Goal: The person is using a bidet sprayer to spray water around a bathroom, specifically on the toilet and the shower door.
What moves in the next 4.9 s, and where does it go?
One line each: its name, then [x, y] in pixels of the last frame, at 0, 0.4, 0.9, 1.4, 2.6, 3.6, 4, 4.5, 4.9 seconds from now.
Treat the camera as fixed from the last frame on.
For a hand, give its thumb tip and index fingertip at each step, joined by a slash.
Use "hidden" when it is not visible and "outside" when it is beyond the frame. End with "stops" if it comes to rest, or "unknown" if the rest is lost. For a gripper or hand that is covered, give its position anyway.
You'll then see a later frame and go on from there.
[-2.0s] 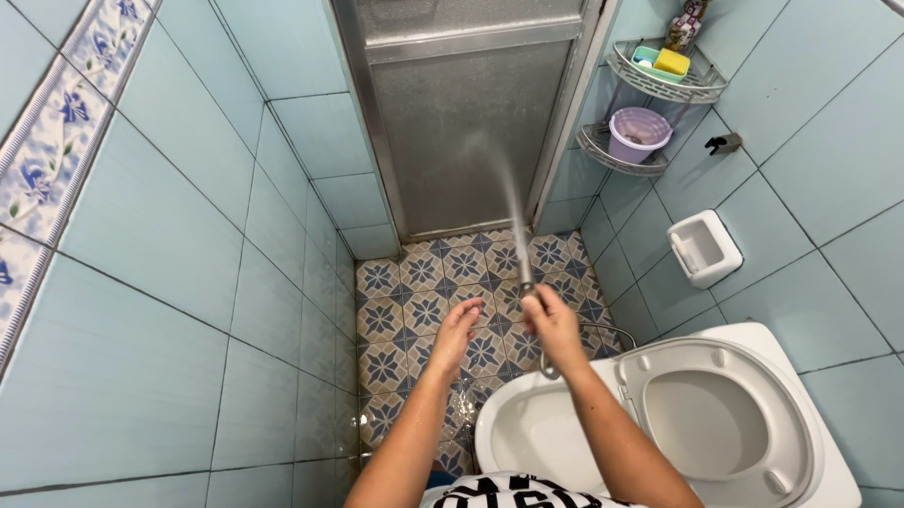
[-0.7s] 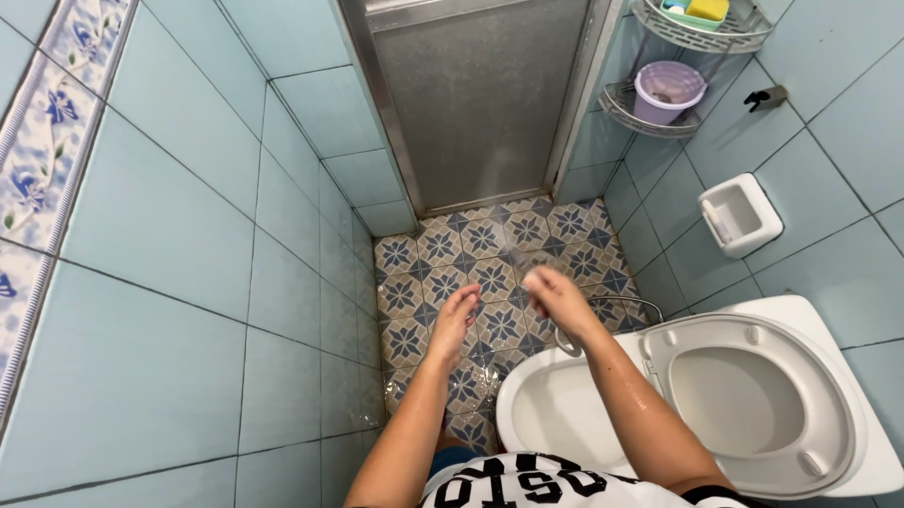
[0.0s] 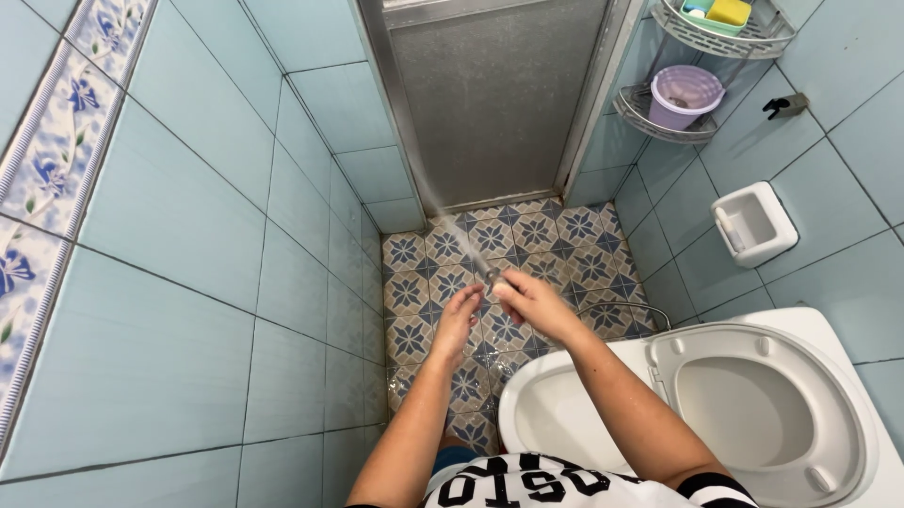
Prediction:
silver handheld bidet sprayer: [493, 278] [495, 279] [542, 259] [599, 241] [609, 240] [487, 293] [556, 226] [496, 262] [504, 246]
left hand: [476, 297]/[483, 287] [479, 293]/[487, 284] [488, 296]/[495, 285] [496, 297]/[503, 286] [507, 299]/[515, 289] [481, 300]/[489, 289] stops
right hand: [498, 291]/[492, 291] [501, 295]/[501, 301] [538, 271]/[533, 265] [590, 252]/[582, 248] [598, 251]/[590, 246] [501, 308]/[494, 293] [555, 236]/[552, 231] [507, 267]/[502, 258] [498, 270]/[493, 258]

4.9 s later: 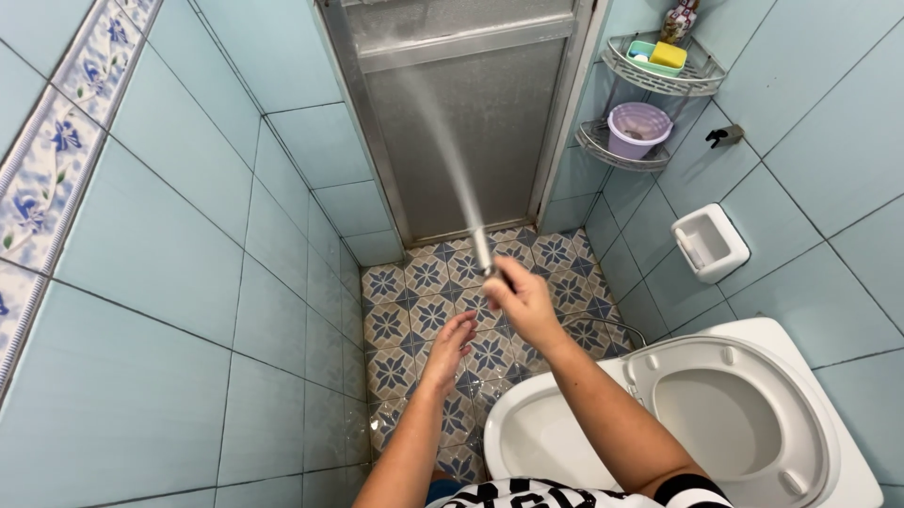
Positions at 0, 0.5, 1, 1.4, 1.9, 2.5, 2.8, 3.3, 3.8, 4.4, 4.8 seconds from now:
silver handheld bidet sprayer: [487, 267] [473, 284] [458, 285] [560, 195] [545, 187] [523, 207] [497, 228] [490, 241] [480, 247] [462, 257] [472, 258]
right hand: [483, 290]/[477, 279] [474, 303]/[466, 285] [467, 294]/[460, 279] [547, 205]/[539, 202] [524, 205]/[518, 203] [516, 223]/[510, 219] [482, 258]/[479, 252] [486, 258]/[473, 248] [478, 264]/[467, 253] [466, 277]/[460, 275] [474, 277]/[466, 276]

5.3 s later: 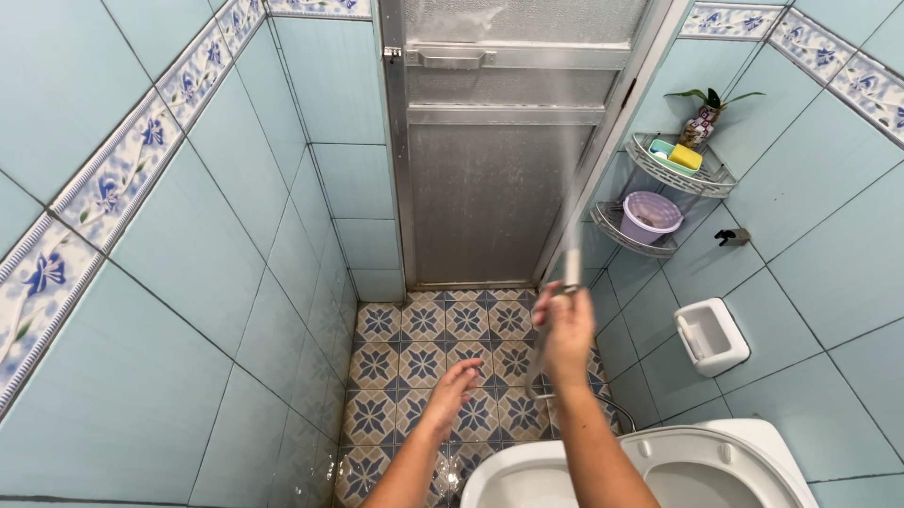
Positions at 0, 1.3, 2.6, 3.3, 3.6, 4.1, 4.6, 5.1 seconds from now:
silver handheld bidet sprayer: [571, 285] [592, 290] [552, 296] [553, 296] [546, 294] [555, 281] [592, 283] [555, 293]
right hand: [555, 294]/[550, 289] [584, 302]/[576, 305] [553, 308]/[539, 301] [550, 312]/[533, 303] [542, 311]/[528, 305] [546, 295]/[544, 283] [579, 299]/[584, 288] [559, 311]/[556, 301]

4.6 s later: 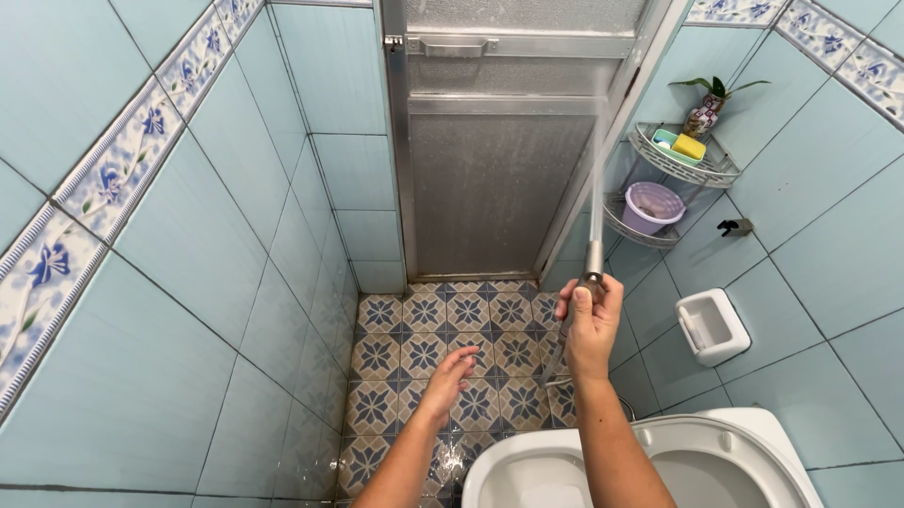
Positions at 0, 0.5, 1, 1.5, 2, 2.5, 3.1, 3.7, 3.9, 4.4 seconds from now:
silver handheld bidet sprayer: [593, 274] [556, 284] [514, 318] [590, 283] [563, 297] [485, 324] [490, 329] [463, 347] [478, 333] [533, 304]
right hand: [580, 290]/[585, 278] [560, 302]/[557, 291] [520, 331]/[516, 314] [583, 301]/[585, 292] [558, 312]/[559, 302] [490, 337]/[486, 328] [495, 347]/[491, 327] [472, 364]/[469, 352] [483, 351]/[480, 337] [529, 319]/[529, 306]

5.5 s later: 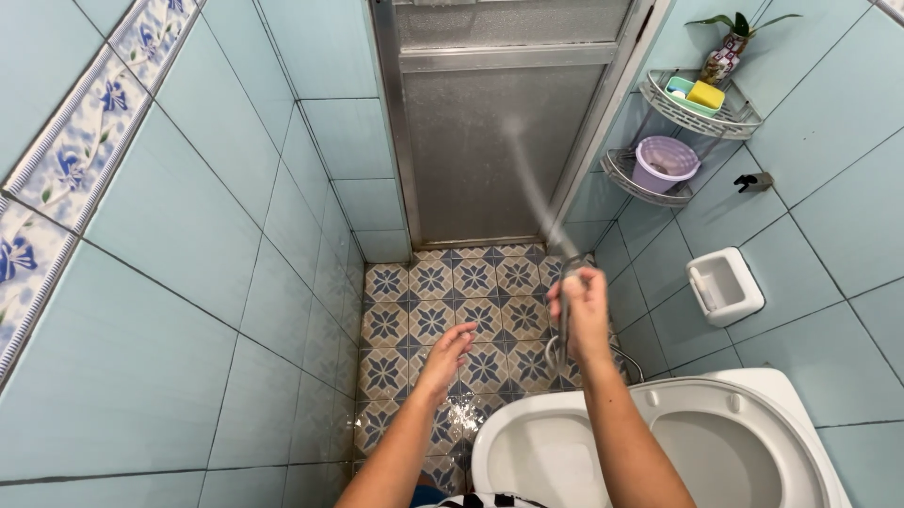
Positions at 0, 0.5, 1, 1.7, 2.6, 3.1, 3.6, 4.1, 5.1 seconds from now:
silver handheld bidet sprayer: [572, 265] [547, 250] [556, 251] [534, 264] [458, 268] [459, 296] [481, 258] [480, 266] [494, 242]
left hand: [466, 336]/[475, 327] [466, 336]/[475, 327] [467, 336]/[474, 327] [469, 336]/[478, 326] [458, 326]/[465, 317] [460, 321]/[469, 320] [466, 329]/[475, 320] [469, 328]/[476, 316] [472, 310]/[481, 298]
right hand: [571, 279]/[573, 275] [550, 269]/[552, 266] [556, 269]/[558, 261] [533, 282]/[536, 271] [463, 285]/[466, 280] [463, 308]/[467, 290] [481, 278]/[485, 273] [483, 284]/[489, 272] [504, 256]/[515, 243]

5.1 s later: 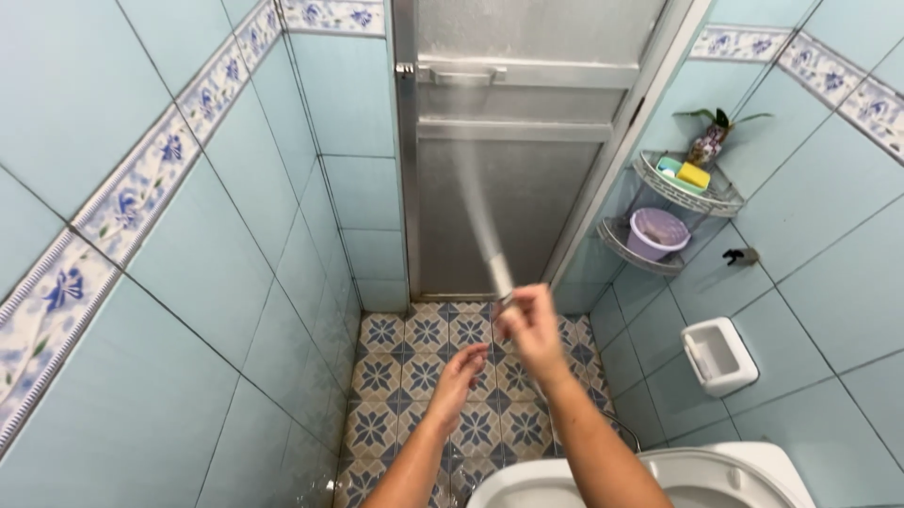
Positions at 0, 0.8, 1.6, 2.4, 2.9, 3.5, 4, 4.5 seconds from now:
silver handheld bidet sprayer: [506, 294] [570, 264] [633, 316] [573, 349] [576, 351] [544, 380] [615, 327] [605, 329]
left hand: [478, 359]/[486, 347] [461, 368]/[470, 356] [482, 352]/[489, 344] [460, 356]/[465, 349] [455, 360]/[460, 353] [452, 365]/[457, 359] stops
right hand: [515, 307]/[525, 296] [553, 286]/[563, 278] [616, 323]/[641, 304] [569, 350]/[596, 327] [559, 359]/[577, 331] [530, 378]/[542, 355] [587, 335]/[608, 320] [582, 335]/[597, 310]

